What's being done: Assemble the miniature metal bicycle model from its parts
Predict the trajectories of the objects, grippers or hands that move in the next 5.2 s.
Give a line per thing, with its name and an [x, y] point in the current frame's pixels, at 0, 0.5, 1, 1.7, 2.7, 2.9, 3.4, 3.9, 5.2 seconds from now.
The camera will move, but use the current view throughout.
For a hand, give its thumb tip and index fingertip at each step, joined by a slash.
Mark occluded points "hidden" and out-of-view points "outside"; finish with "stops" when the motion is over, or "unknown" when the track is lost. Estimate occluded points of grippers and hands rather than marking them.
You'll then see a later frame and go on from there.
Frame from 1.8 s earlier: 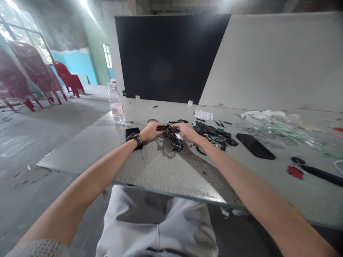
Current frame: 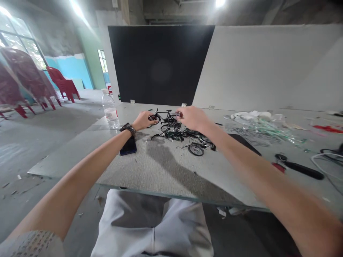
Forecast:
black miniature bicycle model: [163, 119] [155, 114] stops
small silver metal bicycle part: hidden hidden hidden hidden [175, 124] [177, 125] [173, 129] [173, 127] [162, 121]
right hand: [177, 117]/[176, 115] [166, 113]/[165, 111] [171, 111]/[171, 107] [195, 128]/[194, 130] [186, 128]/[185, 126] [182, 127]/[180, 125] [175, 130]/[173, 129] [177, 128]/[176, 128] [159, 146]/[156, 141]

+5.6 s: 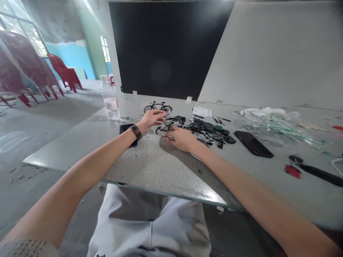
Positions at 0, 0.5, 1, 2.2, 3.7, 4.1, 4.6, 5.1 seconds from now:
small silver metal bicycle part: [166, 114] [166, 115] [167, 117] [168, 120] [179, 125] stops
left hand: [167, 113]/[168, 114] [168, 114]/[168, 115] [169, 117]/[169, 118] [170, 118]/[170, 119] [178, 126]/[180, 126] stops
right hand: [165, 138]/[164, 136] [168, 133]/[167, 134] [193, 133]/[192, 133] [203, 134]/[203, 137] [186, 123]/[181, 124] [184, 125]/[179, 126] [182, 124]/[179, 125] [179, 125]/[180, 123]

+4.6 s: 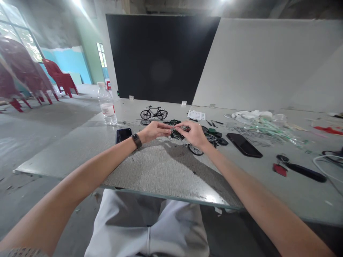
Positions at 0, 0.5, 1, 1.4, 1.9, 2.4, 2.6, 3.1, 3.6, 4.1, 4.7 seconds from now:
small silver metal bicycle part: [173, 128] [173, 129] [173, 131] [171, 131] [172, 133] [169, 133] [165, 128] [159, 123] stops
left hand: [171, 131]/[174, 128] [173, 130]/[175, 130] [172, 133]/[175, 130] [173, 135]/[175, 132] [174, 136]/[175, 140] [171, 131]/[170, 134] [167, 126]/[166, 129] [161, 120]/[160, 123] stops
right hand: [176, 127]/[174, 128] [174, 129]/[174, 127] [174, 129]/[174, 127] [173, 130]/[172, 129] [172, 129]/[171, 129] [180, 127]/[179, 129] [179, 130]/[175, 133] [174, 135]/[168, 135] [168, 137]/[164, 137] [158, 137]/[154, 138] [163, 138]/[159, 139]

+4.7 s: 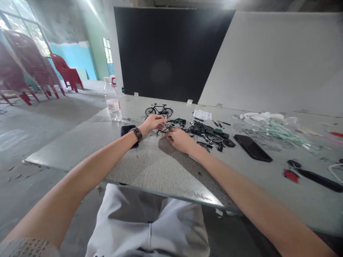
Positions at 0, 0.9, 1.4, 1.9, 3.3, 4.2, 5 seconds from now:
left hand: [168, 120]/[167, 124] [168, 118]/[168, 123] [172, 123]/[173, 125] [174, 126]/[172, 125] [174, 124]/[170, 123] stops
right hand: [168, 137]/[163, 138] [172, 132]/[168, 132] [176, 126]/[173, 126] [177, 127]/[172, 126] [178, 125]/[175, 122] [177, 126]/[176, 126] [180, 123]/[177, 128]

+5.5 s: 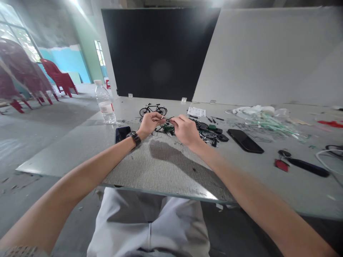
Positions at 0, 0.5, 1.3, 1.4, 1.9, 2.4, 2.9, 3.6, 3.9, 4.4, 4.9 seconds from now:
small silver metal bicycle part: [164, 119] [165, 120] [166, 119] [166, 119] [169, 121] [168, 127] [171, 134] stops
small black screwdriver: [171, 119] [170, 120] [171, 120] [171, 119] [177, 122] [177, 131] [179, 135] stops
left hand: [169, 120]/[162, 120] [168, 120]/[164, 120] [170, 118]/[166, 118] [169, 118]/[167, 119] [172, 122]/[168, 122] [170, 129]/[170, 128] [169, 134]/[172, 132] stops
right hand: [172, 122]/[168, 124] [173, 122]/[168, 122] [175, 122]/[168, 121] [175, 122]/[169, 122] [172, 120]/[175, 126] [177, 131]/[174, 134] [179, 135]/[176, 137] [176, 136]/[174, 139] stops

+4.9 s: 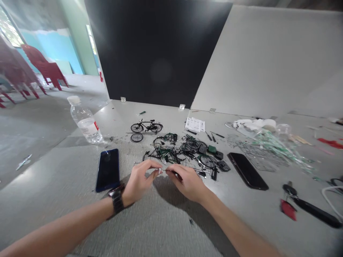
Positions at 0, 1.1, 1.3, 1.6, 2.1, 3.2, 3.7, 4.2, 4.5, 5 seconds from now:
right hand: [168, 172]/[166, 175] [168, 173]/[165, 175] [167, 174]/[165, 176] [166, 175]/[165, 177] [165, 175]/[164, 178] [167, 175]/[163, 177] [167, 176]/[163, 176] [167, 176]/[163, 177] [167, 176]/[162, 177] [174, 163]/[170, 162]

